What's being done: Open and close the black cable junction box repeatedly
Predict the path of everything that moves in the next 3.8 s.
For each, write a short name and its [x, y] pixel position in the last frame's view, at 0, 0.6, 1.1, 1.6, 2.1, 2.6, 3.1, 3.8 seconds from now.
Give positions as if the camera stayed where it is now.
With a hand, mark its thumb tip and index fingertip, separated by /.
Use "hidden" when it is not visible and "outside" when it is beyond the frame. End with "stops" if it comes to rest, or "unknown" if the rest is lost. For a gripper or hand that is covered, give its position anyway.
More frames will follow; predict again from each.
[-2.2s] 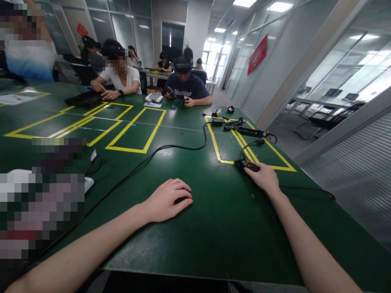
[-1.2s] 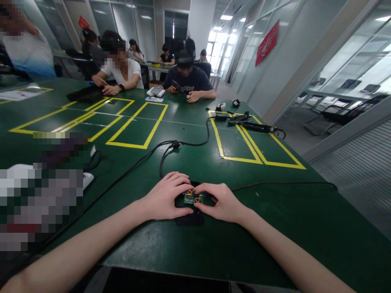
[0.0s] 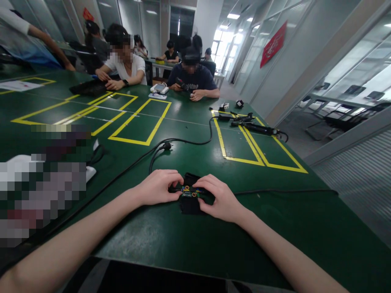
left hand: [178, 192]/[180, 190] [181, 186]/[183, 184] [182, 184]/[184, 181] [179, 194]/[178, 194] [177, 195]/[178, 194] [176, 191]/[176, 191] [180, 183]/[180, 173] [180, 184]/[183, 184]
right hand: [200, 199]/[191, 190] [206, 191]/[199, 185] [208, 194]/[196, 186] [210, 197]/[210, 199] [206, 194]/[208, 199] [205, 187]/[204, 193] [205, 186]/[202, 182] [204, 186]/[200, 174]

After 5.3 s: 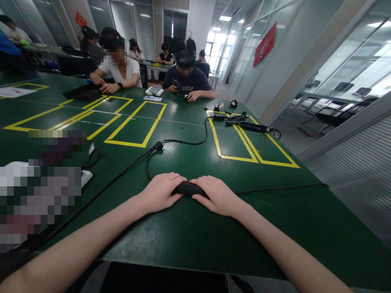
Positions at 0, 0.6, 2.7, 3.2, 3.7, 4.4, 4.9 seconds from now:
black cable junction box with circuit board and power cord: [188, 190] [192, 196] [274, 167] [273, 166] [275, 167] [193, 200] [193, 198]
black junction box lid: [188, 187] [192, 193] [279, 163] [280, 166] [250, 172] [192, 184] [195, 182]
left hand: [182, 194]/[187, 185] [189, 201]/[186, 194] [184, 191]/[186, 191] [185, 191]/[186, 193] [184, 191]/[185, 192] [188, 205]/[187, 188] [186, 210]/[192, 189]
right hand: [192, 197]/[189, 187] [193, 202]/[190, 194] [281, 164]/[283, 165] [270, 165]/[282, 160] [271, 168]/[276, 167] [194, 207]/[187, 194] [195, 203]/[190, 193]

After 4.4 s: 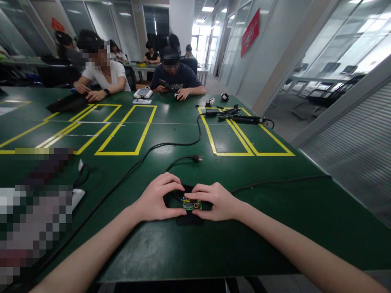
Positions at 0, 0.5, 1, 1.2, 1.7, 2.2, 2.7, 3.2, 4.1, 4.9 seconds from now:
black cable junction box with circuit board and power cord: [192, 204] [192, 202] [189, 198] [189, 198] [190, 195] [191, 195] [191, 203] [191, 197] stops
black junction box lid: [189, 189] [191, 186] [189, 182] stops
left hand: [187, 211]/[185, 193] [187, 216]/[190, 192] [185, 206]/[186, 191] [184, 202]/[184, 193] [180, 193]/[183, 188] [178, 189]/[178, 190] [178, 197]/[176, 202] [177, 196]/[174, 201] [179, 202]/[186, 190] [176, 193]/[178, 196]
right hand: [194, 212]/[186, 199] [194, 208]/[189, 197] [192, 206]/[185, 192] [194, 208]/[184, 193] [195, 197]/[187, 181] [201, 194]/[203, 196] [201, 198]/[202, 204] [200, 196]/[201, 197] [201, 190]/[198, 191] [200, 188]/[201, 194]

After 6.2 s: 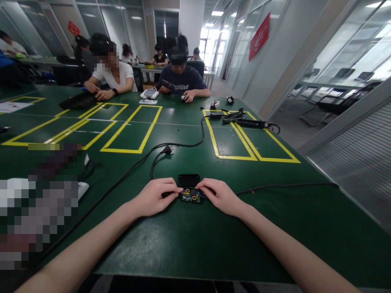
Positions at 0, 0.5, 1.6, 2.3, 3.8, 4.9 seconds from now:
black cable junction box with circuit board and power cord: [191, 196] [191, 196] [192, 199] [192, 200] [193, 200] [215, 171]
black junction box lid: [189, 180] [188, 179] [190, 186] [190, 192] [192, 197] [215, 169]
left hand: [178, 193]/[183, 196] [183, 200]/[182, 196] [184, 201]/[184, 182] [184, 202]/[189, 184] [193, 206]/[182, 200] [180, 188]/[188, 171]
right hand: [201, 188]/[196, 192] [200, 185]/[193, 183] [199, 190]/[189, 182] [198, 196]/[199, 195] [195, 207]/[195, 199] [222, 175]/[227, 175]

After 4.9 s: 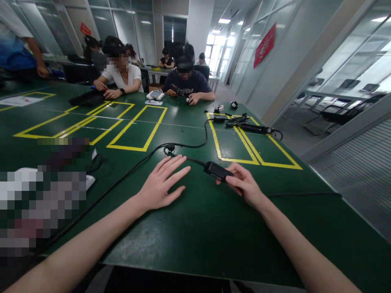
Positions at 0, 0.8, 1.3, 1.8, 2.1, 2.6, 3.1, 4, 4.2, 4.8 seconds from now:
black cable junction box with circuit board and power cord: [218, 172] [264, 162] [261, 162] [265, 162] [268, 162] [266, 162] [264, 163] [237, 164] [208, 178] [188, 200]
black junction box lid: [219, 168] [265, 159] [268, 162] [270, 161] [272, 161] [270, 161] [269, 161] [242, 159] [212, 169] [202, 178]
left hand: [183, 187]/[192, 170] [183, 192]/[189, 185] [183, 191]/[188, 189] [183, 191]/[188, 191] [183, 191]/[187, 192] [184, 192]/[187, 193] [185, 192]/[187, 193] [185, 192]/[187, 194] [187, 195]/[190, 189] [191, 209]/[194, 193]
right hand: [225, 176]/[230, 176] [260, 165]/[268, 164] [272, 163]/[272, 163] unknown

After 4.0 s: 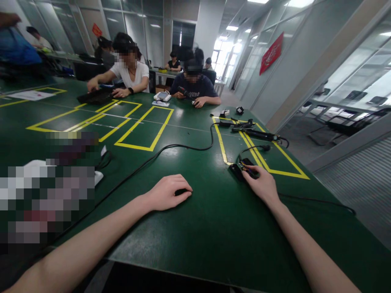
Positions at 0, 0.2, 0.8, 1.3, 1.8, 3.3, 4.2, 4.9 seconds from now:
black cable junction box with circuit board and power cord: [242, 168] [213, 181] [193, 201] [195, 202] [195, 203] [198, 187] [197, 193] [197, 194]
black junction box lid: [247, 164] [217, 172] [208, 181] [199, 190] [200, 190] [199, 175] stops
left hand: [190, 193]/[192, 196] [193, 197]/[196, 191] [196, 211]/[198, 195] [194, 218]/[198, 197] [195, 223]/[200, 196] [184, 185]/[189, 186] [182, 179]/[173, 190] [185, 181]/[177, 190]
right hand: [243, 171]/[244, 169] [218, 185]/[215, 179] [204, 206]/[195, 195] [206, 201]/[201, 196] [205, 203]/[203, 201] [207, 191]/[204, 180] [215, 183]/[229, 195] [208, 190]/[210, 198]

